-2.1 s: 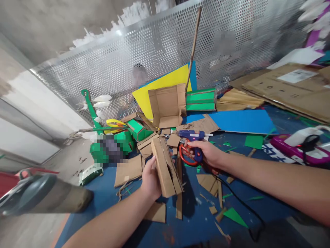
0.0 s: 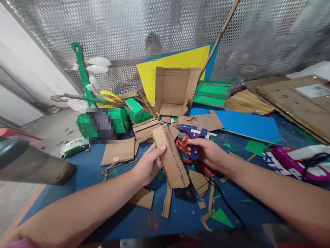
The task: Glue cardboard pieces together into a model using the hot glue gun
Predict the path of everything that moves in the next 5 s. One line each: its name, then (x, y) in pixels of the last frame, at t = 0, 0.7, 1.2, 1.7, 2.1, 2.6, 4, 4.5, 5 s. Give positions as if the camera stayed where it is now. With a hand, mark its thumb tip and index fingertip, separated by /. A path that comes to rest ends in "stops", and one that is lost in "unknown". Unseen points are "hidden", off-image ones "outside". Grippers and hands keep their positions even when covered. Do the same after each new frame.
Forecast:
long brown cardboard box model: (171, 156) (171, 156) (170, 155) (169, 157) (167, 156) (164, 156) (164, 161) (120, 147) (76, 133)
left hand: (168, 146)/(171, 141) (164, 145)/(169, 140) (161, 142)/(170, 140) (161, 143)/(169, 140) (160, 144)/(170, 140) (160, 144)/(170, 147) (155, 137)/(171, 144) unknown
right hand: (187, 141)/(184, 141) (186, 141)/(184, 141) (186, 141)/(184, 141) (186, 141)/(184, 142) (186, 142)/(184, 142) (186, 142)/(184, 142) (185, 146)/(181, 140) (186, 146)/(182, 144) (186, 149)/(182, 145)

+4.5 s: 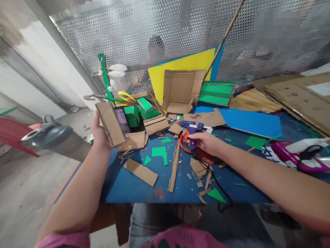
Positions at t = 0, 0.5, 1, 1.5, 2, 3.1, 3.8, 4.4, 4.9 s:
long brown cardboard box model: (135, 136) (103, 124) (102, 124) (144, 138) stops
blue hot glue gun: (191, 130) (191, 131) (190, 131) (190, 130) (190, 127) (176, 130) (174, 132) stops
right hand: (188, 136)/(185, 135) (188, 138)/(185, 136) (188, 139)/(184, 136) (188, 136)/(183, 135) (185, 130)/(183, 128) (169, 138)/(169, 136) (168, 140)/(168, 137) (168, 142)/(167, 138) (167, 143)/(167, 139)

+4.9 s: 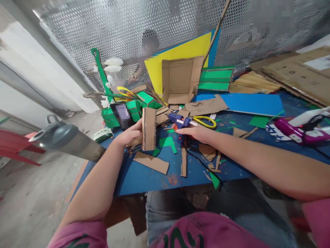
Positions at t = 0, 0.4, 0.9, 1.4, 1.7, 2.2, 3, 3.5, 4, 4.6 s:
long brown cardboard box model: (149, 129) (146, 124) (127, 121) (103, 111) (105, 111) (111, 112) (139, 119) stops
blue hot glue gun: (179, 122) (180, 122) (179, 123) (178, 125) (177, 125) (177, 125) (178, 125) (171, 134) stops
left hand: (141, 137)/(151, 117) (140, 132)/(146, 114) (122, 127)/(129, 115) (107, 121)/(106, 102) (111, 118)/(113, 103) (115, 121)/(114, 103) (142, 127)/(142, 115) (149, 125)/(142, 109) stops
right hand: (175, 132)/(173, 128) (175, 132)/(173, 128) (175, 133)/(173, 130) (174, 136)/(172, 132) (174, 137)/(173, 133) (174, 136)/(172, 133) (175, 137)/(170, 132) (173, 148)/(168, 140) (173, 144)/(168, 138) (173, 142)/(169, 139)

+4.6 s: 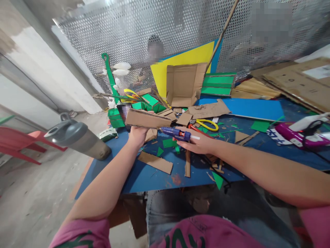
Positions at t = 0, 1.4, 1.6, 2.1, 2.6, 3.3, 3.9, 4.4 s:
long brown cardboard box model: (147, 119) (148, 118) (149, 119) (151, 119) (151, 119) (151, 119) (151, 119) (158, 124)
blue hot glue gun: (176, 134) (178, 132) (178, 134) (177, 133) (177, 133) (177, 134) (182, 133) (188, 124)
left hand: (155, 125)/(148, 111) (155, 123)/(149, 112) (156, 123)/(150, 113) (155, 126)/(152, 120) (155, 125)/(149, 113) (155, 125)/(150, 115) (156, 126)/(152, 118) (156, 133)/(156, 123)

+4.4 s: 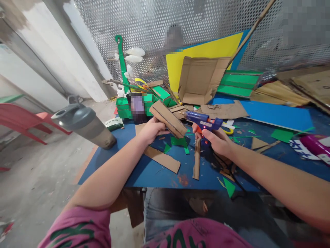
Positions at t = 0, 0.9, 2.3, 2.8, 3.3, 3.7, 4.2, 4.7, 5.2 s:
long brown cardboard box model: (168, 119) (171, 126) (170, 138) (169, 139) (169, 138) (167, 136) (168, 135) (168, 136) (169, 138)
left hand: (166, 129)/(166, 118) (165, 115)/(169, 116) (176, 130)/(180, 120) (177, 135)/(180, 121) (174, 131)/(178, 114) (168, 130)/(175, 116) (169, 130)/(176, 116) (170, 131)/(177, 117) (176, 128)/(180, 117)
right hand: (201, 130)/(194, 132) (199, 131)/(189, 129) (197, 134)/(187, 131) (199, 138)/(187, 132) (199, 133)/(187, 130) (205, 131)/(194, 129) (202, 131)/(191, 127) (203, 131)/(191, 128) (204, 130)/(192, 132)

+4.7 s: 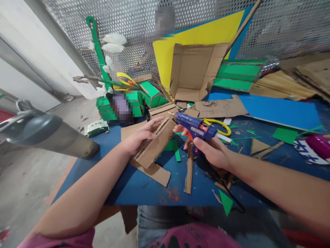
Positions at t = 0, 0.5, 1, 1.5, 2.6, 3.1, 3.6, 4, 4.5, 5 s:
long brown cardboard box model: (156, 143) (155, 146) (160, 140) stops
blue hot glue gun: (195, 128) (193, 130) (198, 123) (199, 121) (201, 121) (202, 120) (201, 120) (202, 120) (202, 119) (204, 117)
left hand: (156, 137)/(166, 118) (163, 134)/(169, 119) (165, 134)/(166, 115) (166, 133)/(163, 111) stops
right hand: (194, 139)/(181, 134) (195, 139)/(181, 140) (204, 121)/(189, 132) (206, 120)/(191, 131) (208, 121)/(193, 129) (208, 120)/(192, 129) (209, 120)/(193, 130) (209, 119)/(193, 128) (210, 118)/(194, 127) (212, 118)/(195, 125)

